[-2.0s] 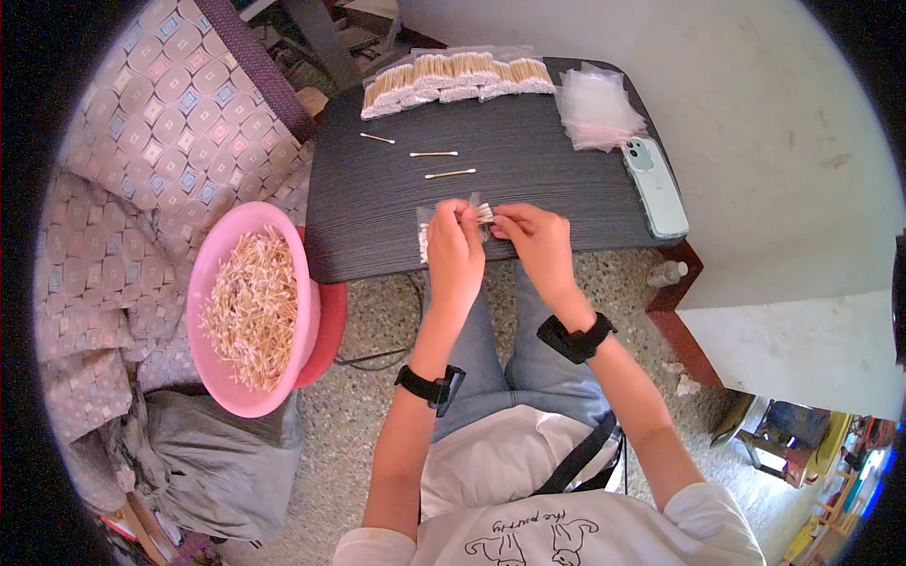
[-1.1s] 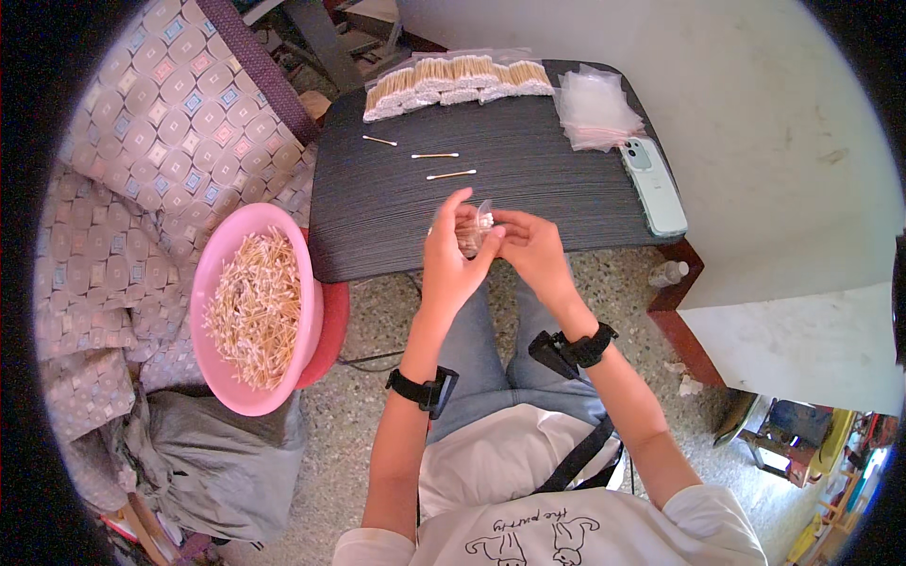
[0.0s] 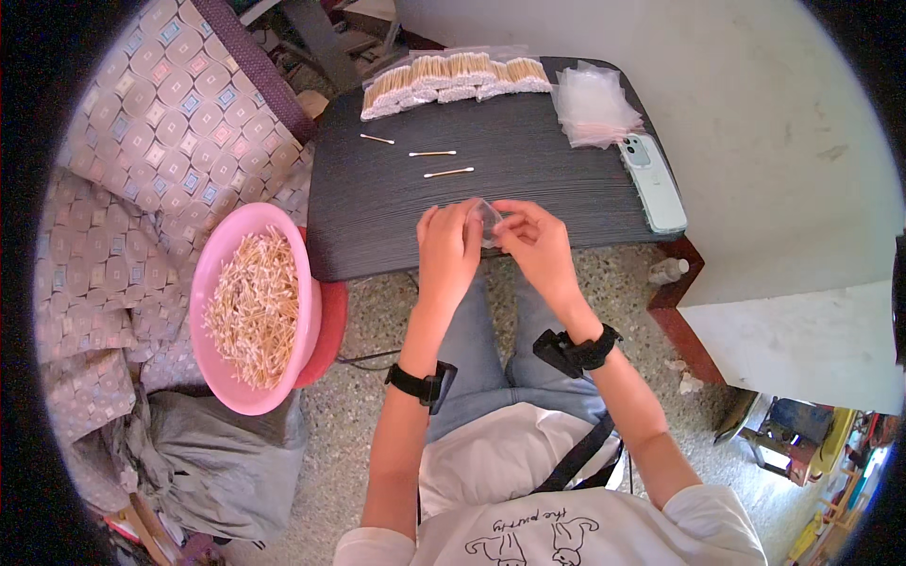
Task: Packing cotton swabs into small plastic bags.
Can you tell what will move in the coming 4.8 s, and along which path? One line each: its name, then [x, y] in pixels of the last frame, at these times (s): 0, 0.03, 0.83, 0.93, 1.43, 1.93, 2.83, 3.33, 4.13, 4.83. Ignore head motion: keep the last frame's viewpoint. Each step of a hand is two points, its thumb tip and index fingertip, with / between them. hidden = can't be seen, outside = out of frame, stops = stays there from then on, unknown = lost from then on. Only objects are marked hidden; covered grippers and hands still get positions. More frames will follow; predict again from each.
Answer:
clear plastic bag of cotton swabs: [481, 226] [482, 227] [483, 237] [484, 237] [494, 222] [493, 223] [509, 205] [520, 209] [505, 204] [519, 211]
left hand: [471, 220]/[478, 205] [470, 219]/[477, 203] [481, 227]/[483, 214] [480, 223]/[484, 213] [492, 227]/[488, 197] [475, 212]/[487, 211] [496, 205]/[493, 200] [511, 223]/[509, 208] [500, 212]/[501, 204] [509, 201]/[520, 186]
right hand: [500, 233]/[496, 207] [498, 234]/[494, 208] [503, 190]/[491, 176] [504, 189]/[494, 177] [504, 210]/[499, 196] [497, 208]/[491, 199] [505, 197]/[499, 186] [517, 191]/[496, 184] [512, 207]/[497, 188] [521, 196]/[495, 187]

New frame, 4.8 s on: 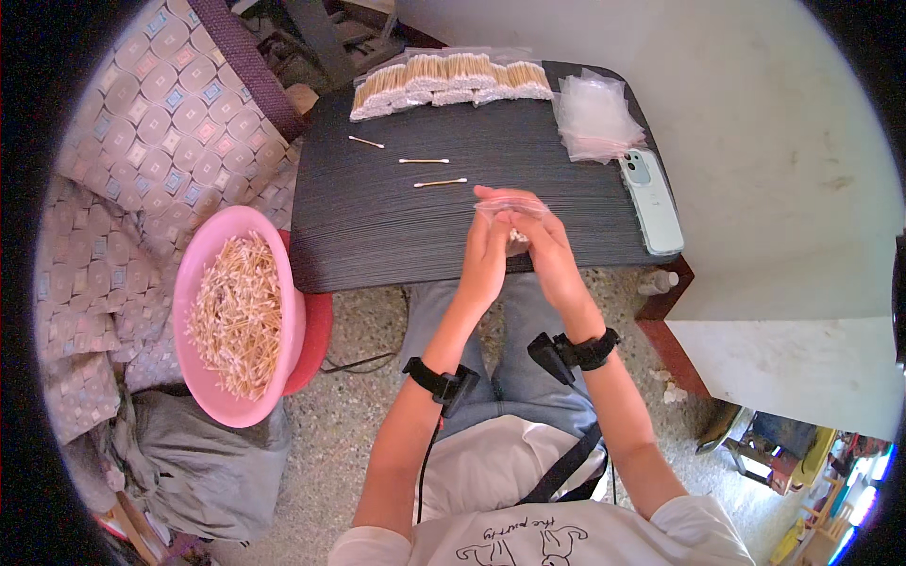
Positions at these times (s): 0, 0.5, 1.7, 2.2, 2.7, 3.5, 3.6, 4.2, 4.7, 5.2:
clear plastic bag of cotton swabs: [514, 228] [504, 226] [451, 231] [431, 226] [431, 226] [431, 226] [431, 226] [477, 218] [459, 225] [459, 225]
wooden cotton swab: [423, 160] [423, 160] [423, 160] [426, 160] [427, 167] [406, 145] [431, 150] [524, 230] [509, 265] [494, 300]
wooden cotton swab: [440, 183] [440, 183] [440, 183] [440, 183] [440, 183] [404, 147] [429, 151] [524, 230] [509, 266] [494, 302]
wooden cotton swab: [367, 141] [367, 141] [367, 141] [367, 141] [367, 141] [401, 144] [425, 149] [522, 230] [506, 266] [490, 302]
left hand: [503, 214]/[515, 198] [485, 202]/[509, 200] [436, 193]/[441, 197] [392, 207]/[383, 190] [394, 207]/[389, 198] [398, 207]/[389, 202] [399, 207]/[389, 203] [475, 188]/[483, 179] [505, 270]/[520, 272] [485, 292]/[490, 290]
right hand: [517, 212]/[490, 201] [518, 203]/[507, 183] [678, 565]/[677, 557] [454, 172]/[439, 148] [454, 171]/[440, 158] [427, 143]/[428, 138] [452, 148]/[454, 144] [545, 238]/[535, 236] [512, 294]/[510, 281] [518, 299]/[508, 292]

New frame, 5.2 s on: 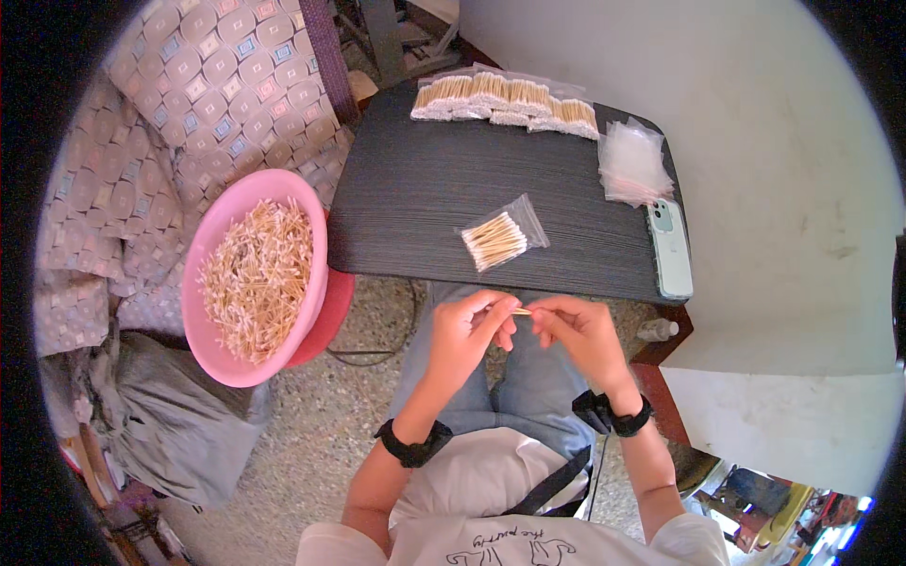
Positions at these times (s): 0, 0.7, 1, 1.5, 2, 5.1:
clear plastic bag of cotton swabs: [500, 236] [524, 230] [529, 233] [527, 238] [519, 236] [507, 244]
wooden cotton swab: [520, 311] [554, 225] [557, 224] [536, 234] hidden hidden
wooden cotton swab: [520, 313] [551, 223] [554, 221] [534, 227] hidden hidden
wooden cotton swab: [520, 310] [552, 221] [555, 219] [534, 227] hidden hidden
left hand: [511, 303]/[515, 302] [535, 256]/[516, 196] [536, 252]/[528, 204] [539, 258]/[536, 211] [536, 258]/[529, 205] [467, 260]/[458, 225]
right hand: [540, 315]/[531, 307] [572, 226]/[569, 227] [574, 227]/[570, 229] [553, 230]/[549, 236] [540, 226]/[540, 220] [734, 345]/[752, 340]

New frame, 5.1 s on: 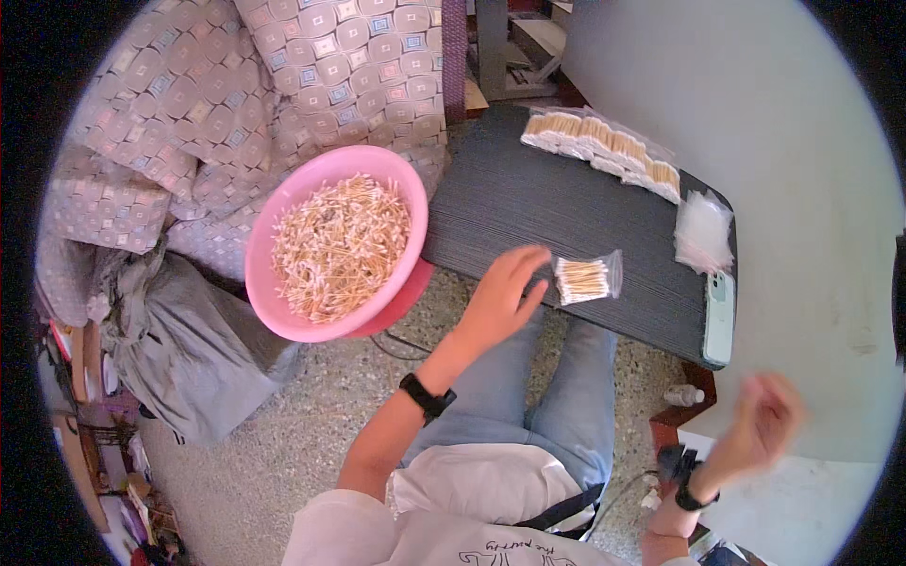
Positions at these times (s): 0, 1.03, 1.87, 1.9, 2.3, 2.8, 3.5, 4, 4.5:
handful of loose cotton swabs: hidden hidden [336, 219] [334, 217] [328, 206] [303, 181] [514, 186] [568, 204] [568, 204]
left hand: [547, 283]/[546, 250] [382, 261]/[377, 221] [342, 223]/[338, 191] [338, 222]/[336, 193] [327, 209]/[330, 201] [296, 174]/[302, 178] [518, 141]/[517, 144] [528, 209]/[528, 170] [530, 232]/[517, 185]
right hand: [756, 403]/[772, 400] [646, 290]/[643, 296] [637, 298]/[640, 297] [637, 297]/[639, 296] [638, 298]/[641, 295] [638, 297]/[642, 296] [631, 296]/[636, 297] [633, 297]/[638, 297] [636, 245]/[640, 225]

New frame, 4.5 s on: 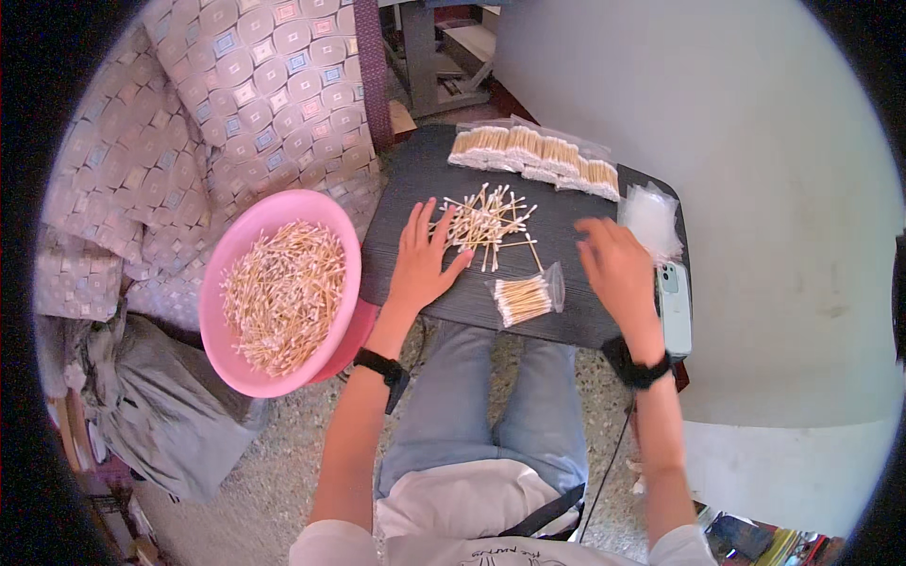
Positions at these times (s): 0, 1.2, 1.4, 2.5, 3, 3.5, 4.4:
small bunch of cotton swabs: hidden [536, 188] [581, 225] [528, 285] [513, 294] [548, 330] [546, 352]
left hand: [470, 253]/[451, 208] [461, 240]/[447, 211] [462, 240]/[448, 212] [531, 280]/[564, 289] [525, 284]/[546, 292] [549, 320]/[552, 349] [556, 351]/[564, 364]
right hand: [579, 253]/[580, 233] [554, 202]/[550, 197] [588, 204]/[585, 207] [529, 315]/[540, 296] [530, 332]/[538, 296] [594, 310]/[569, 313] [561, 327]/[541, 324]

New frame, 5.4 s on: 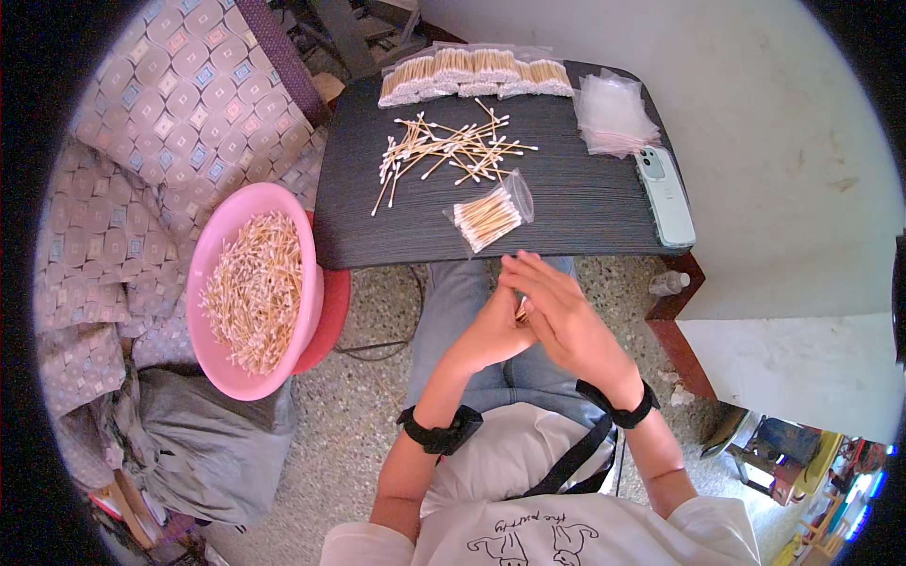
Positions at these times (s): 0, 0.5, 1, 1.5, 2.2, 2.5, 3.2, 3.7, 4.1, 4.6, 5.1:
clear plastic bag of cotton swabs: [491, 215] [491, 215] [491, 215] [491, 215] [508, 208] [510, 205] [513, 213] [509, 210] [506, 210] [515, 209] [508, 212]
small bunch of cotton swabs: [522, 310] [530, 300] [542, 305] [533, 301] [540, 196] [529, 199] hidden hidden hidden hidden hidden
left hand: [543, 322]/[534, 258] [515, 281]/[528, 268] [527, 286]/[543, 282] [523, 288]/[535, 286] [516, 227]/[495, 185] [510, 225]/[498, 190] [505, 223]/[509, 190] [506, 223]/[503, 188] [504, 222]/[499, 189] [508, 222]/[502, 189] [500, 224]/[493, 192]
right hand: [530, 306]/[512, 279] [548, 297]/[542, 290] [545, 298]/[540, 293] [541, 312]/[539, 297] [559, 199]/[561, 196] [550, 201]/[551, 197] [524, 207]/[522, 198] [526, 222]/[525, 194] [524, 222]/[512, 199] [538, 212]/[539, 204] outside

